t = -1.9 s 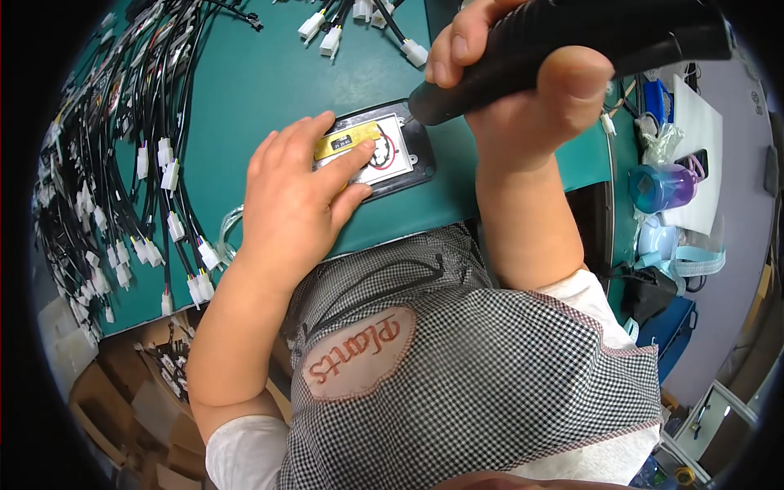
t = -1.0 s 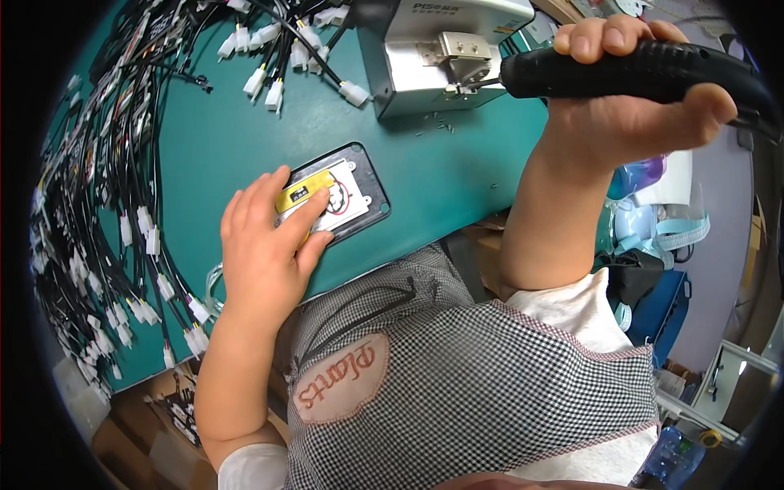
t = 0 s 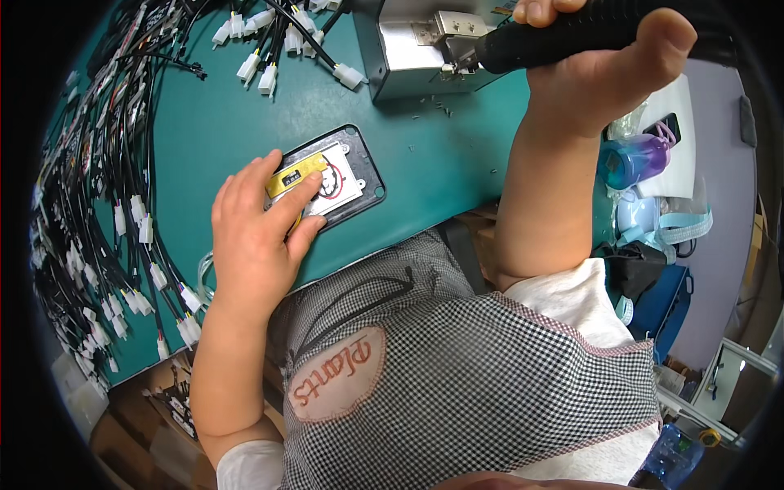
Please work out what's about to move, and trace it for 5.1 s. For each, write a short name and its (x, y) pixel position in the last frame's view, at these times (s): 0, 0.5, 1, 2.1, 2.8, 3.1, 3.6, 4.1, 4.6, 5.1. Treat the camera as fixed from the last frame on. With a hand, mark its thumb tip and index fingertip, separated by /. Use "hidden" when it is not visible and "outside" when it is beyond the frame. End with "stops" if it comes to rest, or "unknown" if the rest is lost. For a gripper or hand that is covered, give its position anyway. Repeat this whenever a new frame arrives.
black electric screwdriver: (600, 31) (517, 120) (477, 116) (525, 107) (249, 222) (237, 251) (399, 145) (496, 33) (473, 19) outside
wired display module in black bezel: (315, 184) (321, 179) (321, 182) (325, 186) (307, 176) (303, 164) (321, 182) (254, 22) hidden hidden
left hand: (310, 224)/(312, 178) (310, 221)/(313, 177) (314, 222)/(315, 178) (294, 235)/(292, 178) (287, 238)/(273, 193) (300, 230)/(285, 183) (272, 234)/(261, 177) unknown
right hand: (743, 76)/outside (620, 229)/(469, 57) (496, 198)/(360, 67) (698, 223)/(550, 11) (368, 351)/(208, 195) (285, 364)/(204, 229) (522, 261)/(336, 104) (687, 155)/outside (589, 158)/(381, 29) (539, 93)/(372, 25)

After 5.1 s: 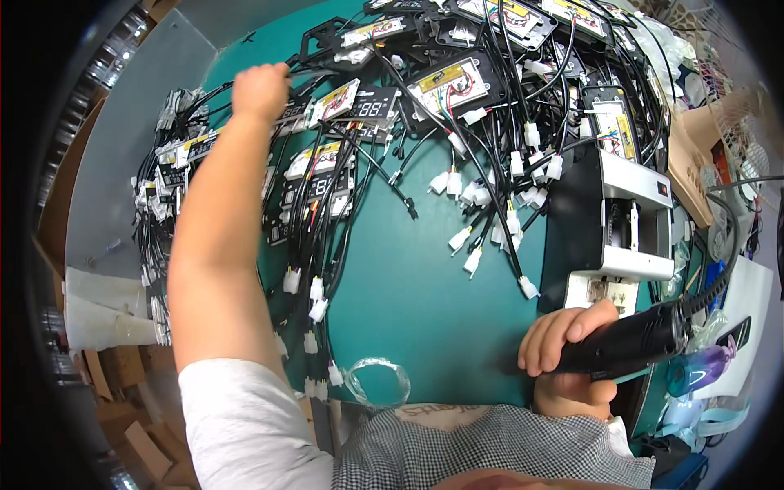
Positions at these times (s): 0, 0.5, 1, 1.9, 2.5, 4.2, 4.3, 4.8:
black electric screwdriver: (612, 343) (603, 343) (611, 328) (593, 333) (609, 327) (623, 334) (626, 349) (622, 366)
black plastic bezel frame: (306, 80) (362, 223) (446, 322) (437, 326) (434, 325) (443, 388) (443, 388) (465, 348)
white display module with cables: (334, 102) hidden hidden hidden hidden (110, 333) (314, 384) (465, 356)
clear plastic loop: (376, 382) (376, 382) (376, 382) (336, 432) hidden (355, 471) (355, 471) hidden
left hand: (288, 82)/(281, 78) (321, 204)/(319, 214) (391, 341)/(408, 322) (332, 425)/(331, 407) (435, 358)/(447, 345) (93, 340)/(95, 240) (291, 378)/(274, 288) (459, 364)/(469, 339)
right hand: (608, 409)/(578, 330) (650, 374)/(601, 307) (676, 350)/(628, 297) (665, 358)/(609, 302) (670, 353)/(622, 293) (678, 360)/(637, 303) (683, 383)/(647, 322) (668, 412)/(642, 345)

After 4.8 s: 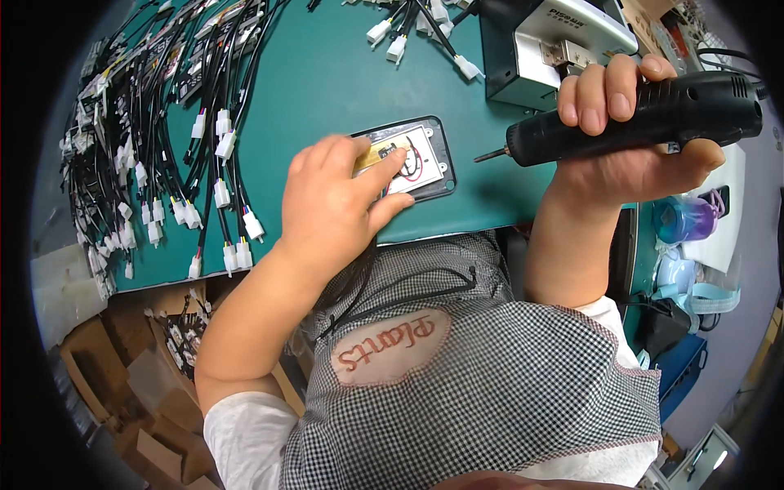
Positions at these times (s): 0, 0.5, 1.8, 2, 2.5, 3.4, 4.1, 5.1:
black electric screwdriver: (637, 119) (683, 131) (596, 83) (594, 82) (709, 124) (668, 164) (642, 210) (609, 185)
black plastic bezel frame: (394, 164) (401, 162) (419, 164) (417, 164) (425, 162) (424, 158) (406, 170) (409, 169)
white display module with cables: (394, 163) (399, 160) (418, 164) (417, 163) (421, 162) (431, 159) (406, 168) (410, 167)
left hand: (395, 203)/(399, 156) (386, 197)/(398, 155) (407, 198)/(420, 156) (409, 198)/(421, 157) (404, 198)/(416, 157) (435, 203)/(441, 153) (466, 236)/(466, 233) (358, 203)/(379, 168)
right hand: (721, 194)/(655, 65) (755, 226)/(727, 105) (606, 159)/(535, 43) (580, 149)/(507, 34) (760, 206)/(721, 92) (744, 238)/(716, 126) (732, 284)/(709, 170) (668, 279)/(617, 135)

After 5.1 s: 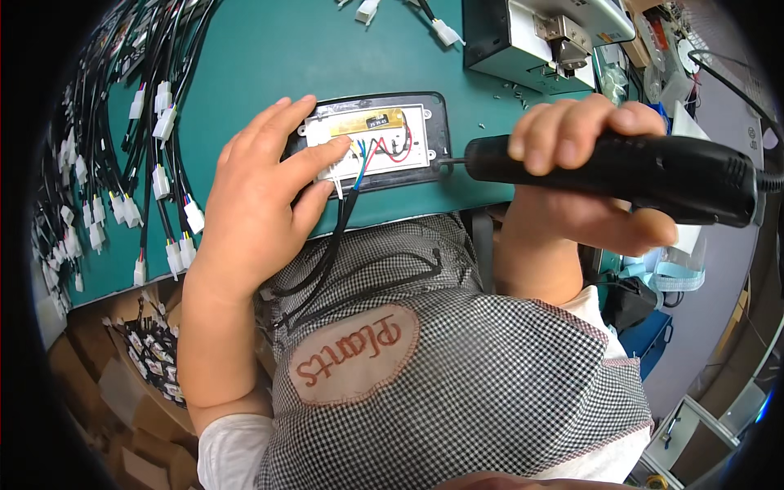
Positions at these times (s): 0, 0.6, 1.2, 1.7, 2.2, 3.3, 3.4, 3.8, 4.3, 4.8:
black electric screwdriver: (612, 168) (632, 181) (645, 207) (621, 191) (614, 135) (676, 118) (656, 132) (543, 145) (493, 150) (602, 131)
black plastic bezel frame: (370, 143) (373, 144) (373, 144) (368, 142) (367, 142) (392, 135) (394, 138) (384, 133) (390, 128) (398, 137)
white display module with cables: (370, 141) (372, 141) (372, 141) (368, 140) (367, 139) (392, 133) (394, 136) (380, 131) (383, 130) (396, 136)
left hand: (309, 185)/(334, 143) (323, 172)/(339, 126) (434, 208)/(434, 216) (311, 186)/(329, 143) (308, 184)/(331, 144) (345, 180)/(358, 135) (341, 179)/(354, 121) (357, 171)/(358, 97) (361, 178)/(362, 105) (343, 175)/(350, 121)
right hand: (667, 270)/(630, 115) (690, 286)/(685, 147) (719, 290)/(717, 181) (653, 304)/(649, 136) (615, 270)/(552, 75) (738, 221)/(714, 88) (723, 245)/(713, 99) (622, 322)/(491, 17) (473, 325)/(386, 77) (668, 259)/(583, 65)

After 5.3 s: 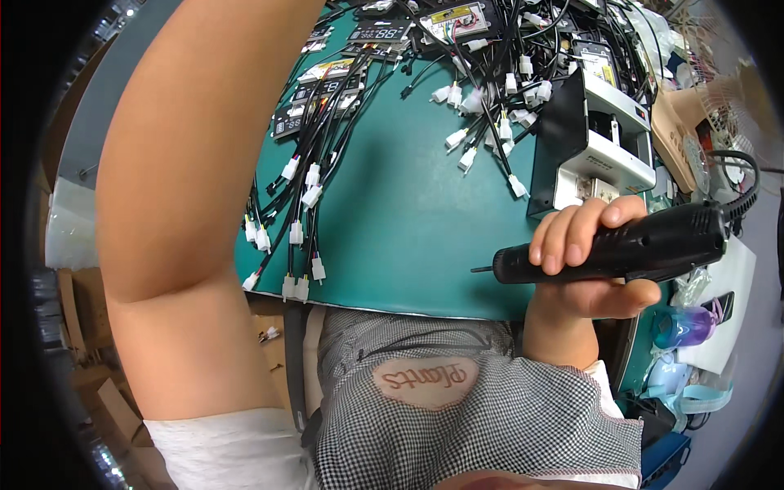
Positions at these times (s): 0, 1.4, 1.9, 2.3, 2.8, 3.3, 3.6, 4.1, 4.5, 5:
black electric screwdriver: (612, 249) (594, 206) (590, 210) (593, 209) (593, 213) (592, 204) (593, 201) (608, 218) (636, 262) (639, 266)
black plastic bezel frame: hidden (328, 13) (331, 15) (322, 9) (446, 261) (456, 259) (456, 259) (456, 259) (456, 259) (468, 256)
white display module with cables: (381, 33) (381, 33) (381, 33) (381, 33) (381, 33) (381, 33) (391, 30) (175, 78) (437, 253) (466, 248)
left hand: outside (314, 26)/(298, 24) (325, 33)/(308, 32) (282, 14)/(276, 20) (407, 234)/(402, 223) (380, 43)/(396, 8) (366, 37)/(380, 5) (141, 100)/(176, 25) (415, 272)/(428, 230) (444, 275)/(461, 250)
right hand: (657, 317)/(610, 213) (590, 251)/(557, 196) (568, 256)/(551, 194) (602, 247)/(559, 194) (650, 240)/(590, 184) (634, 234)/(576, 181) (626, 234)/(568, 182) (667, 258)/(612, 182) (688, 317)/(657, 230) (682, 328)/(657, 236)

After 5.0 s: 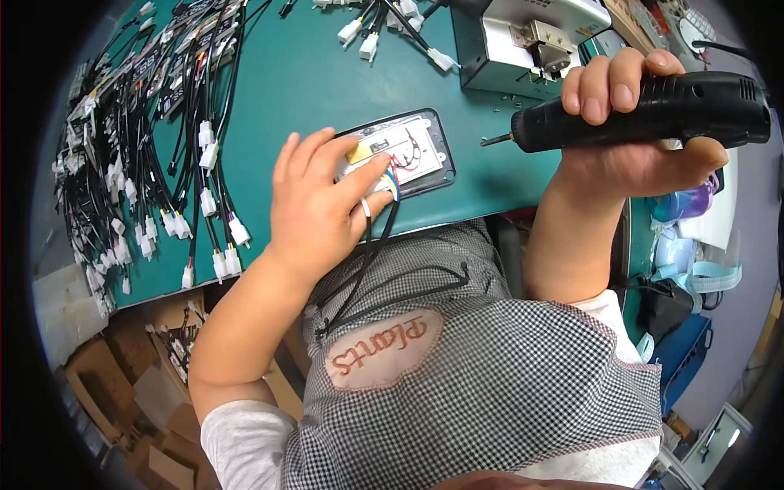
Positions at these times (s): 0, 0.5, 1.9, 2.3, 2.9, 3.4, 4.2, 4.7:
black electric screwdriver: (643, 110) (682, 104) (573, 64) (663, 86) (665, 89) (598, 137) (697, 93) (617, 106)
black plastic bezel frame: (387, 160) (404, 155) (404, 155) (411, 153) (417, 152) (409, 154) (419, 151) (404, 157)
white display module with cables: (388, 156) (398, 156) (402, 159) stops
left hand: (374, 200)/(382, 160) (373, 198)/(388, 161) (380, 200)/(397, 159) (383, 200)/(394, 161) (383, 200)/(393, 159) (387, 195)/(398, 158) (385, 199)/(395, 158) (366, 198)/(382, 141)
right hand: (721, 196)/(661, 59) (749, 189)/(714, 80) (569, 169)/(489, 40) (730, 168)/(666, 42) (750, 162)/(670, 38) (617, 248)/(540, 90) (749, 166)/(705, 57) (731, 214)/(648, 38)

